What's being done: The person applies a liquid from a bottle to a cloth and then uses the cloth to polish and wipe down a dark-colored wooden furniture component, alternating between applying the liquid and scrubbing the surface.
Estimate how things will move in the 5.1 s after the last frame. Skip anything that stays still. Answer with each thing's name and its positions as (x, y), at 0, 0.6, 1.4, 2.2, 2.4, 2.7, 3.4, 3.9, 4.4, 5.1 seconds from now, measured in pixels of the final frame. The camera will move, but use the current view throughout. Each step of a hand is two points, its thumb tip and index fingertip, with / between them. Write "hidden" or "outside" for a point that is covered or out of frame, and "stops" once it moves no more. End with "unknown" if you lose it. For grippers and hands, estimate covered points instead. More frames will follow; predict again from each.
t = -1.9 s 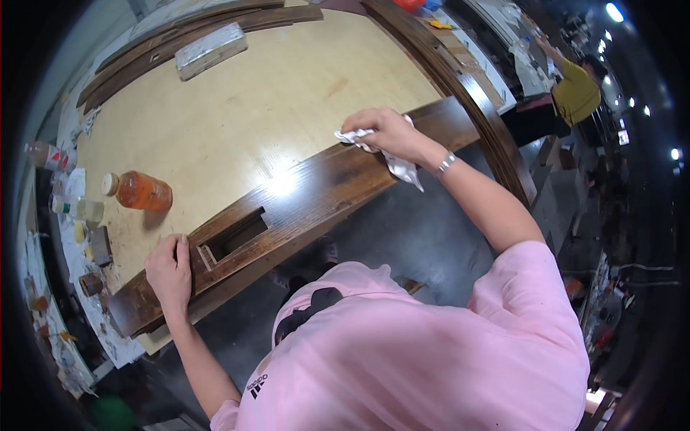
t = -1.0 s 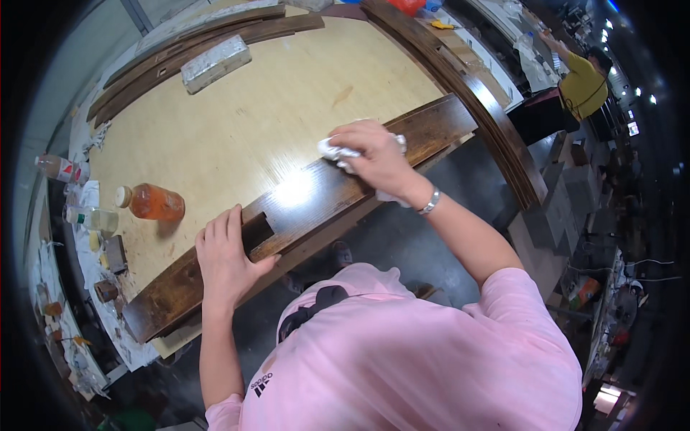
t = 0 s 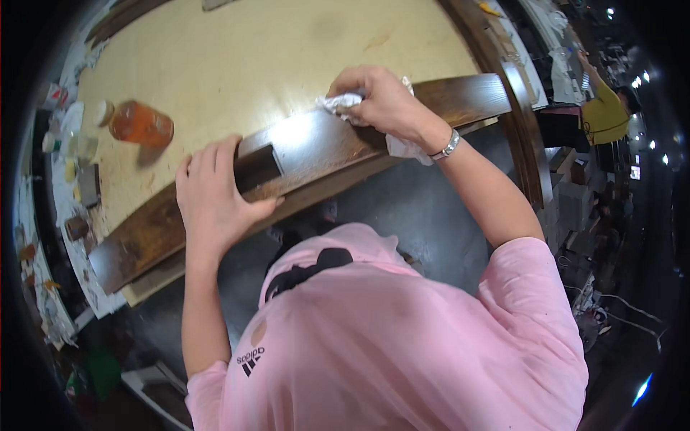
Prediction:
white cloth rag: (372, 119) (406, 104) (472, 86) (451, 110) (447, 118) (457, 99) (366, 156) (339, 175) (344, 174) (314, 178)
dark curved wooden plank with a rectangular slot: (318, 143) (319, 135) (319, 129) (292, 107) (287, 103) (298, 94) (288, 140) stops
thin metal scraper blade: hidden hidden hidden hidden hidden hidden hidden (121, 269) (124, 266) (111, 300)
left hand: (263, 198)/(235, 138) (266, 198)/(235, 138) (263, 199)/(233, 135) (437, 126)/(473, 103) (435, 129)/(469, 108) (459, 111)/(483, 96) (365, 168)/(359, 108) (122, 274)/(118, 272) (127, 270)/(122, 271) (114, 301)/(110, 298)
right hand: (344, 103)/(339, 93) (359, 91)/(356, 86) (445, 57)/(441, 51) (485, 72)/(478, 86) (487, 74)/(479, 91) (482, 69)/(475, 85) (359, 123)/(335, 88) (346, 139)/(332, 131) (354, 136)/(340, 127) (315, 146)/(315, 137)

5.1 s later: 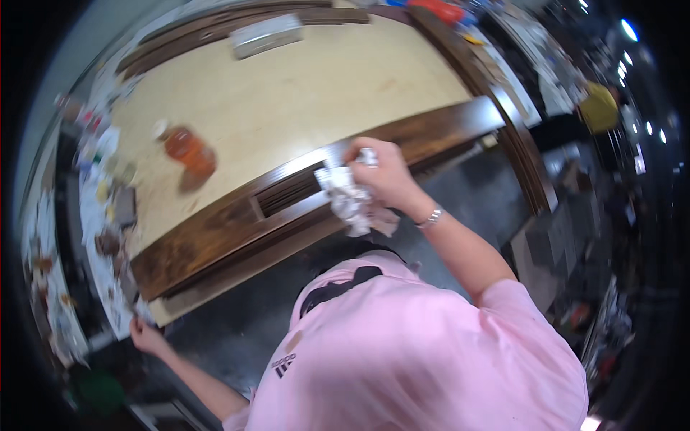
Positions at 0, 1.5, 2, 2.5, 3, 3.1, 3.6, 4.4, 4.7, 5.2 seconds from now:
white cloth rag: (351, 198) (504, 123) (506, 122) (503, 122) (503, 120) (503, 120) (506, 120) (500, 121) (496, 115) (440, 120)
thin metal scraper blade: (136, 314) (449, 123) (449, 119) (463, 149) (352, 179) (353, 184) (354, 182) (448, 142) (257, 230) (271, 225)
left hand: (139, 315)/(135, 312) (446, 127)/(453, 120) (440, 123)/(446, 115) (451, 138)/(455, 137) (348, 188)/(353, 177) (346, 190)/(351, 179) (344, 182)/(350, 173) (433, 146)/(442, 140) (256, 236)/(256, 222) (259, 234)/(260, 224)
right hand: (352, 172)/(350, 165) (474, 107)/(471, 103) stops

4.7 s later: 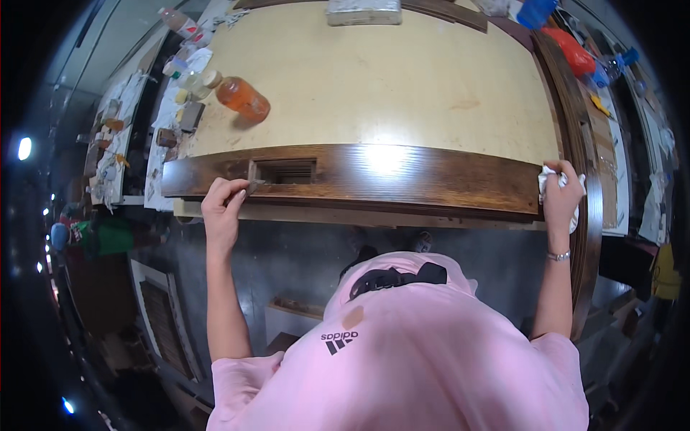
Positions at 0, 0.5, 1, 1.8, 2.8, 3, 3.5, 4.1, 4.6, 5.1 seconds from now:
white cloth rag: (566, 194) (475, 165) (475, 166) (476, 165) (434, 173) (225, 169) (211, 143) (199, 160) (176, 176) (270, 160)
thin metal scraper blade: (254, 186) (268, 188) (264, 181) (219, 159) (183, 195) (167, 188) stops
left hand: (249, 191)/(253, 180) (255, 191)/(258, 183) (254, 188)/(257, 180) (219, 167)/(219, 159) (175, 180)/(176, 176) (175, 170)/(172, 145) (207, 197)/(203, 185) (207, 195)/(202, 184) (181, 192)/(171, 172) (270, 203)/(262, 166)
right hand: (553, 176)/(549, 168) (407, 154)/(404, 151) (409, 153)/(406, 151) (408, 152)/(407, 150) (424, 142)/(422, 135) (220, 147)/(220, 139) (177, 159)/(175, 149) (188, 155)/(191, 147) (180, 202)/(175, 160) (342, 202)/(335, 143)

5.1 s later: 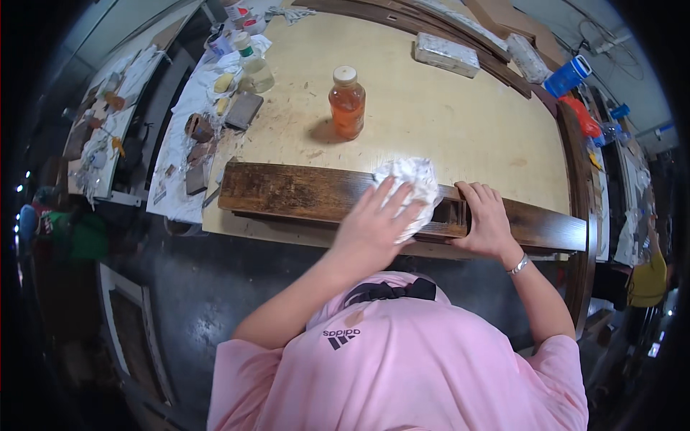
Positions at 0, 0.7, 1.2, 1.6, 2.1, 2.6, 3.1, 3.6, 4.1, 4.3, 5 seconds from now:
white cloth rag: (408, 190) (294, 170) (387, 193) (337, 193) (443, 169) (565, 212) (584, 232) (557, 219) (554, 233) (556, 233) (566, 233)
left hand: (393, 234)/(404, 195) (310, 210)/(303, 184) (371, 223)/(378, 202) (317, 220)/(322, 199) (390, 174)/(389, 163) (376, 176)/(369, 172) (362, 173)/(355, 170) (358, 169)/(352, 168) (360, 168)/(351, 166) (364, 167)/(355, 165) (331, 162)/(333, 147)
right hand: (453, 238)/(461, 185) (452, 233)/(458, 184) (451, 233)/(458, 184) (452, 233)/(459, 184) (463, 207)/(459, 176) (545, 219)/(550, 204) (587, 233)/(589, 228) (551, 230)/(561, 215) (539, 248)/(556, 238) (536, 245)/(555, 235) (553, 249)/(564, 230)

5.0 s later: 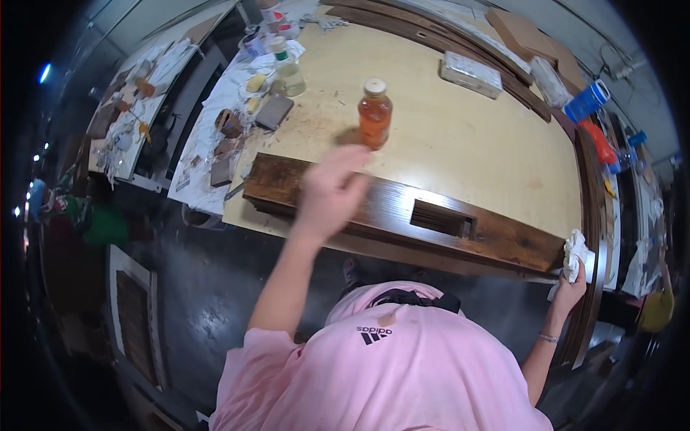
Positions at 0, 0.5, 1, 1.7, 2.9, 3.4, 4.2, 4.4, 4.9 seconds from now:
white cloth rag: (575, 256) (445, 152) (435, 144) (435, 144) (435, 144) (435, 144) (435, 144) (435, 144) (430, 146)
dark curved wooden plank with a rectangular slot: (410, 210) (410, 210) (410, 210) (452, 161) (445, 192) (445, 198) (428, 224) stops
gray-brown sanding sponge: (221, 172) (227, 168) (385, 183) hidden (581, 274) (584, 275) (392, 219) (236, 134) (263, 148)
left hand: (353, 170)/(355, 156) (230, 179)/(217, 172) (370, 224)/(361, 169) (432, 232)/(460, 194) (405, 230)/(439, 189) (408, 234)/(442, 193) (369, 238)/(377, 191) (250, 158)/(239, 129) (238, 154)/(233, 140)
right hand: (560, 271)/(572, 252) (450, 162)/(455, 130) (382, 196)/(401, 146) (521, 249)/(538, 251) (576, 273)/(584, 274) (585, 274)/(593, 275) (407, 244)/(429, 193) (424, 188)/(426, 167) (421, 175)/(423, 162)

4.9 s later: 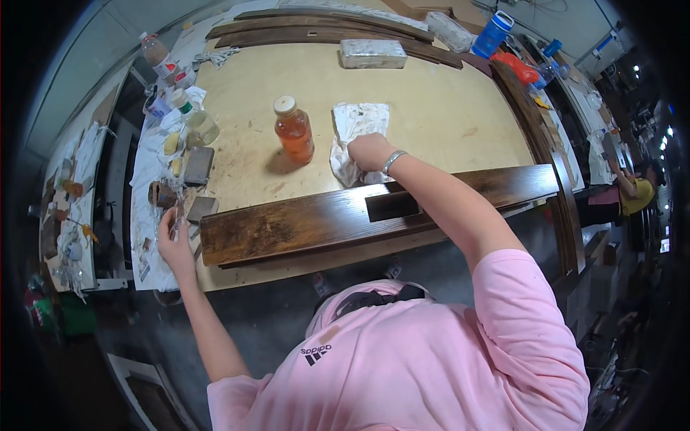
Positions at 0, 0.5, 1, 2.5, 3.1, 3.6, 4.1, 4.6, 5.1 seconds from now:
white cloth rag: (357, 138) (474, 181) (547, 178) (500, 198) (551, 189) (537, 176) (546, 180) (464, 199) (399, 223)
dark curved wooden plank with a rectangular slot: (383, 208) (383, 208) (394, 198) (400, 193) (418, 192) (442, 193) (442, 193) (415, 199) (403, 199)
left hand: (181, 222)/(171, 209) (353, 210)/(354, 172) (378, 211)/(386, 175) (374, 208)/(382, 174) (369, 210)/(375, 175) (515, 193)/(525, 181) (524, 195)/(530, 174) (454, 197)/(456, 170) (369, 219)/(370, 204)
right hand: (359, 168)/(356, 155) (486, 181)/(492, 163) (539, 182)/(545, 174) (468, 189)/(474, 176) (541, 170)/(541, 167) (538, 159)/(534, 160) (550, 160)/(546, 155) (472, 217)/(474, 158) (460, 214)/(457, 170)

